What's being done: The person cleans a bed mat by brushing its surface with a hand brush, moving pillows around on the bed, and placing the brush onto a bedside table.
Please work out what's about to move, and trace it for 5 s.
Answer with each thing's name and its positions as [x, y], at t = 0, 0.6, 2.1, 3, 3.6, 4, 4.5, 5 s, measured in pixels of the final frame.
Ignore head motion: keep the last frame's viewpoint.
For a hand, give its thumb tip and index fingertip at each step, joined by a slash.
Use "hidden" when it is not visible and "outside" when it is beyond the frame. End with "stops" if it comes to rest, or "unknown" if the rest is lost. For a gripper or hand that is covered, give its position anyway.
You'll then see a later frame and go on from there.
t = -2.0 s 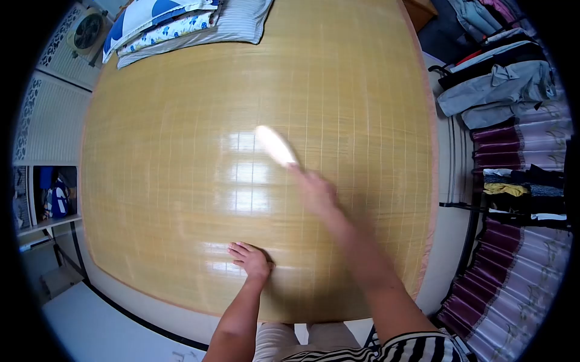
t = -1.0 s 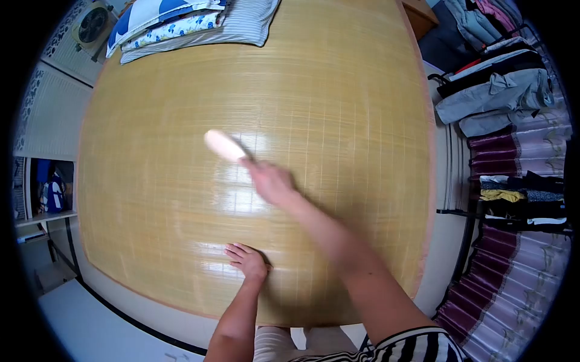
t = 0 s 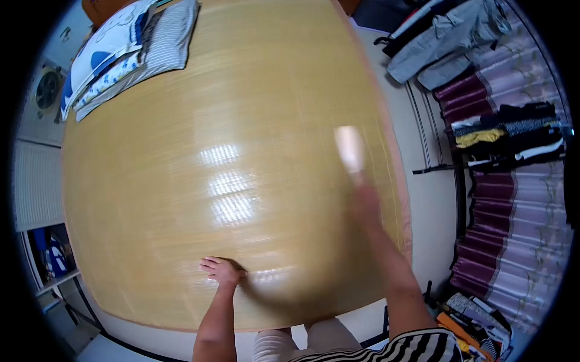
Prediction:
light wooden hand brush: [351, 154] [424, 215] [415, 285] [411, 353] [434, 351] [447, 341] [456, 335] [469, 314]
left hand: [244, 273]/[206, 259] [244, 273]/[206, 258] [280, 329]/[270, 316] [289, 349]/[283, 344] [440, 348]/[444, 334] [447, 333]/[446, 331] [446, 307]/[441, 311] [471, 293]/[467, 294]
right hand: [356, 188]/[356, 183] [421, 227]/[425, 220] [405, 301]/[410, 293] outside outside [439, 355]/[436, 354] [447, 348]/[444, 346] [462, 330]/[459, 329]

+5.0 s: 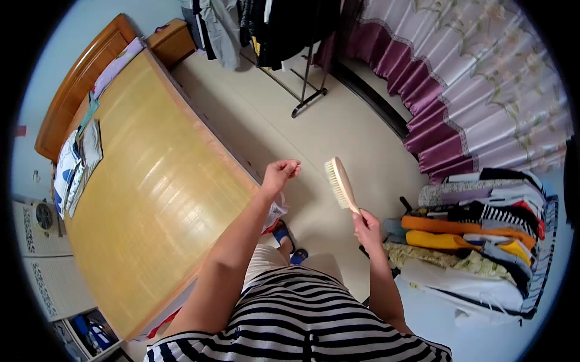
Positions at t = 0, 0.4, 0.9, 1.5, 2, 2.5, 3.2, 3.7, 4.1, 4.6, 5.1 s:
light wooden hand brush: [343, 187] [315, 161] [312, 127] [300, 86] [242, 83] [174, 107] [142, 161] [179, 63] [155, 156] [182, 64] [120, 175]
left hand: [293, 161]/[298, 165] [290, 137]/[295, 142] [264, 137]/[267, 145] [254, 140]/[252, 146] [229, 173]/[234, 174] [194, 165]/[196, 167] [170, 160]/[160, 182] [174, 162]/[162, 185] [175, 162]/[163, 186] [172, 160]/[161, 185] [176, 163]/[164, 187]
right hand: [355, 215]/[351, 217] [331, 185]/[330, 186] [328, 144]/[327, 144] [322, 89]/[321, 90] [262, 78]/[260, 78] [188, 95]/[189, 97] [147, 147]/[148, 147] [185, 67]/[188, 66] [163, 140]/[164, 141] [189, 68]/[191, 67] [126, 164]/[121, 171]

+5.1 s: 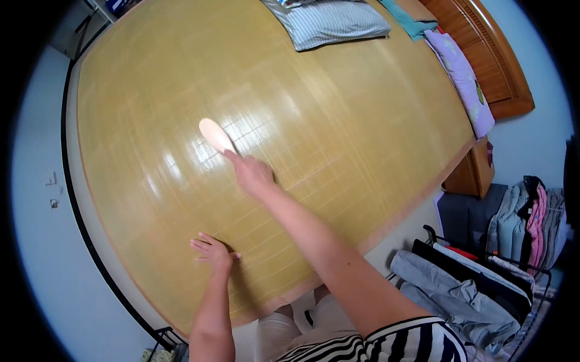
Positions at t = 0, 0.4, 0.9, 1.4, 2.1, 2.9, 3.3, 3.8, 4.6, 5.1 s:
light wooden hand brush: [219, 139] [400, 154] [337, 132] [351, 82] [343, 55] [425, 117] [387, 64] [456, 181] [438, 135] [415, 78]
left hand: [236, 255]/[197, 234] [235, 256]/[196, 234] [251, 174]/[222, 157] [259, 139]/[240, 128] [257, 141]/[240, 130] unknown
right hand: [241, 158]/[229, 142] [407, 193]/[413, 181] [350, 173]/[348, 156] [362, 112]/[360, 98] [346, 78]/[347, 67] [422, 141]/[427, 128] [387, 82]/[390, 72] [448, 195]/[454, 190] [433, 154]/[438, 146] [412, 92]/[416, 87]

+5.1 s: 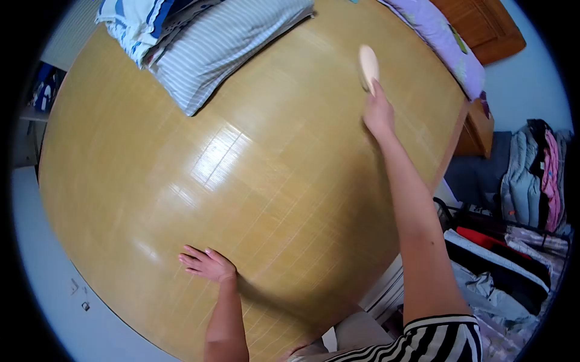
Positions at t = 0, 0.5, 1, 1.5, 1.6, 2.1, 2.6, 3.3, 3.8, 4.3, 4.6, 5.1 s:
light wooden hand brush: [370, 71] [433, 119] [280, 198] [431, 221] [449, 239] [306, 177] [459, 164] [366, 26] [458, 100] [365, 1] [428, 47] [462, 92]
left hand: [207, 249]/[185, 248] [206, 248]/[184, 247] [207, 250]/[187, 250] [209, 253]/[186, 252] [215, 256]/[190, 252] [232, 229]/[211, 219] [278, 144]/[259, 129] stops
right hand: [371, 95]/[375, 83] [428, 135]/[434, 125] [295, 245]/[295, 223] [421, 244]/[430, 232] [437, 256]/[447, 246] [331, 215]/[324, 195] [451, 188]/[456, 176] [372, 50]/[370, 38] [453, 115]/[457, 110] [368, 19]/[368, 11] [426, 64]/[429, 55] [458, 110]/[461, 100]

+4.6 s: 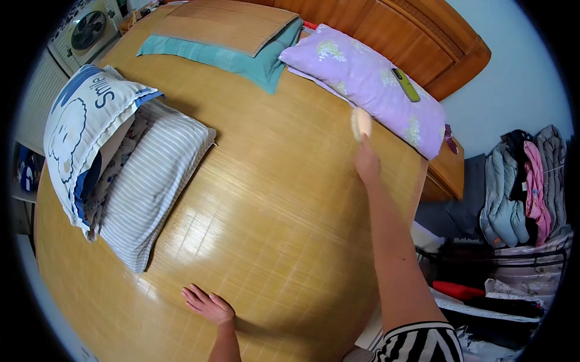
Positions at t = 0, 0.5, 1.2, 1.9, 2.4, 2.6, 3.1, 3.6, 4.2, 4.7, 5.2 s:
light wooden hand brush: [363, 125] [409, 176] [429, 210] [415, 258] [347, 350] outside [302, 329] outside outside outside outside
left hand: [212, 293]/[191, 286] [213, 295]/[192, 287] [213, 296]/[193, 288] [305, 357]/[293, 347] outside outside outside outside outside outside outside
right hand: [362, 150]/[366, 135] [404, 201]/[409, 186] [419, 238]/[425, 223] [417, 279]/[418, 270] outside/[357, 360] outside [311, 342]/[315, 337] outside outside outside outside

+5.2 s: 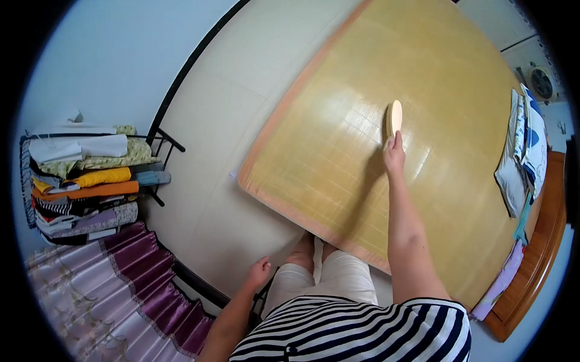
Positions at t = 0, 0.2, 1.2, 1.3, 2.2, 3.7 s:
light wooden hand brush: [395, 122] [315, 139] [259, 179] [265, 159] [317, 176] [310, 108]
left hand: [269, 264]/[267, 258] [270, 270]/[267, 264] [229, 253]/[229, 245] [216, 244]/[218, 235] [149, 177]/[153, 173] outside
right hand: [392, 139]/[400, 131] [325, 169]/[326, 153] [279, 199]/[280, 184] [274, 182]/[280, 172] [296, 170]/[294, 175] [298, 84]/[294, 94]

